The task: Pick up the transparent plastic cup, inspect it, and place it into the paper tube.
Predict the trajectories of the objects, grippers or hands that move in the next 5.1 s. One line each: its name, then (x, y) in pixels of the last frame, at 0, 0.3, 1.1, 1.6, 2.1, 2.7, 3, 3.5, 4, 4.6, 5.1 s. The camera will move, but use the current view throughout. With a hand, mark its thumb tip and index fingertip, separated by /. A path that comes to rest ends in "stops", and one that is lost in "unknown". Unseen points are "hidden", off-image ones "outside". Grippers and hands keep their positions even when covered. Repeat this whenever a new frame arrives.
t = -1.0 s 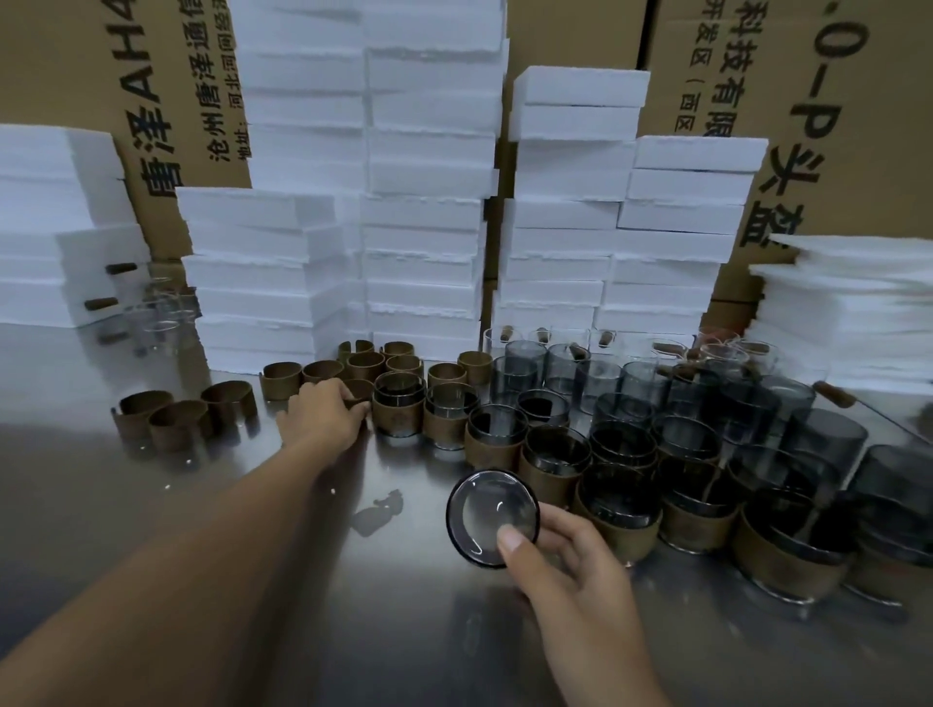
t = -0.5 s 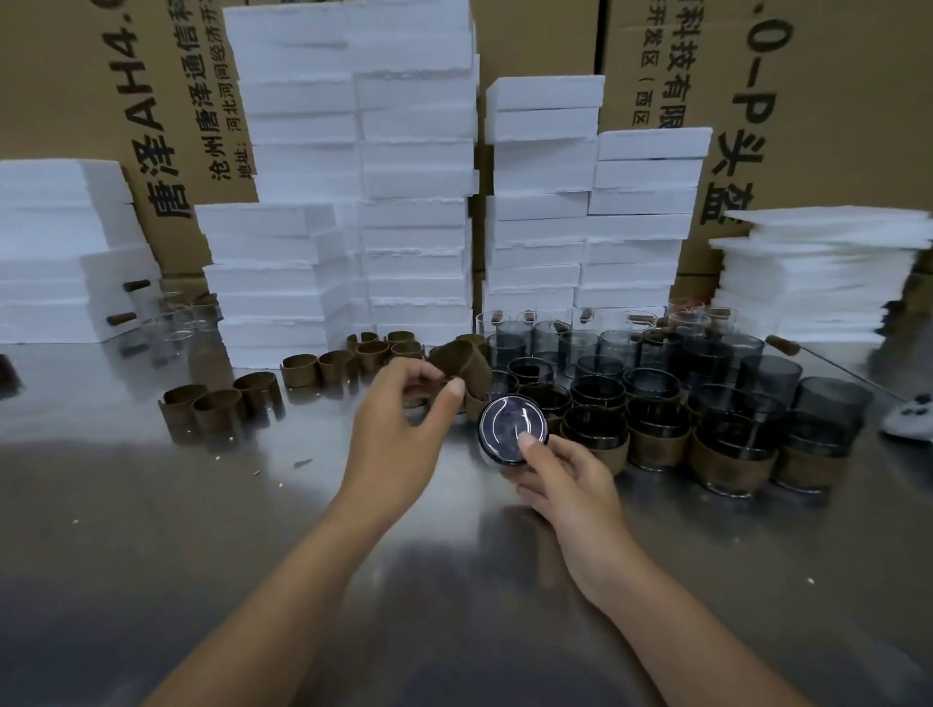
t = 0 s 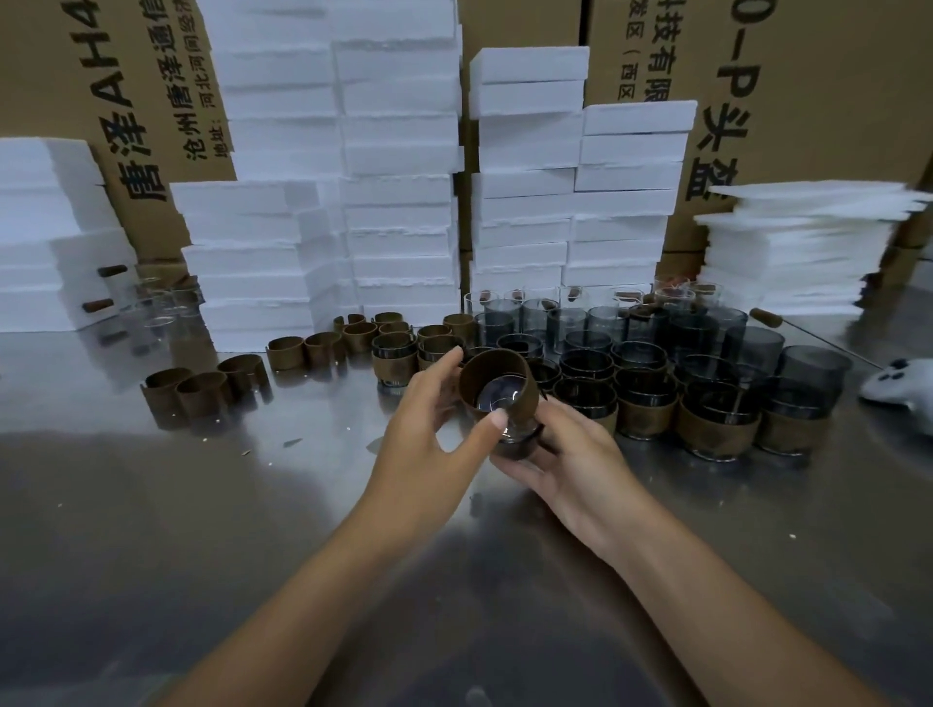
smoky transparent cup: (510, 410) (515, 410) (515, 413) (512, 409) (504, 399) (503, 398) (503, 401) (489, 422) (498, 399) (502, 436) (514, 433)
brown paper tube sleeve: (499, 391) (511, 396) (517, 397) (514, 401) (504, 399) (503, 400) (502, 406) (481, 421) (498, 401) (501, 448) (513, 441)
left hand: (502, 413)/(477, 348) (518, 429)/(495, 361) (507, 398)/(510, 373) (484, 400)/(498, 377) (477, 391)/(489, 379) (487, 406)/(496, 390) (475, 411)/(489, 383) (496, 429)/(475, 382) (468, 402)/(489, 395) (482, 454)/(494, 401) (463, 422)/(470, 399)
right hand: (517, 401)/(498, 391) (548, 369)/(507, 374) (523, 389)/(506, 375) (529, 391)/(504, 380) (532, 375)/(491, 391) (549, 375)/(495, 386) (538, 378)/(505, 388) (531, 382)/(468, 415) (502, 405)/(521, 358) (483, 456)/(514, 378) (499, 433)/(535, 372)

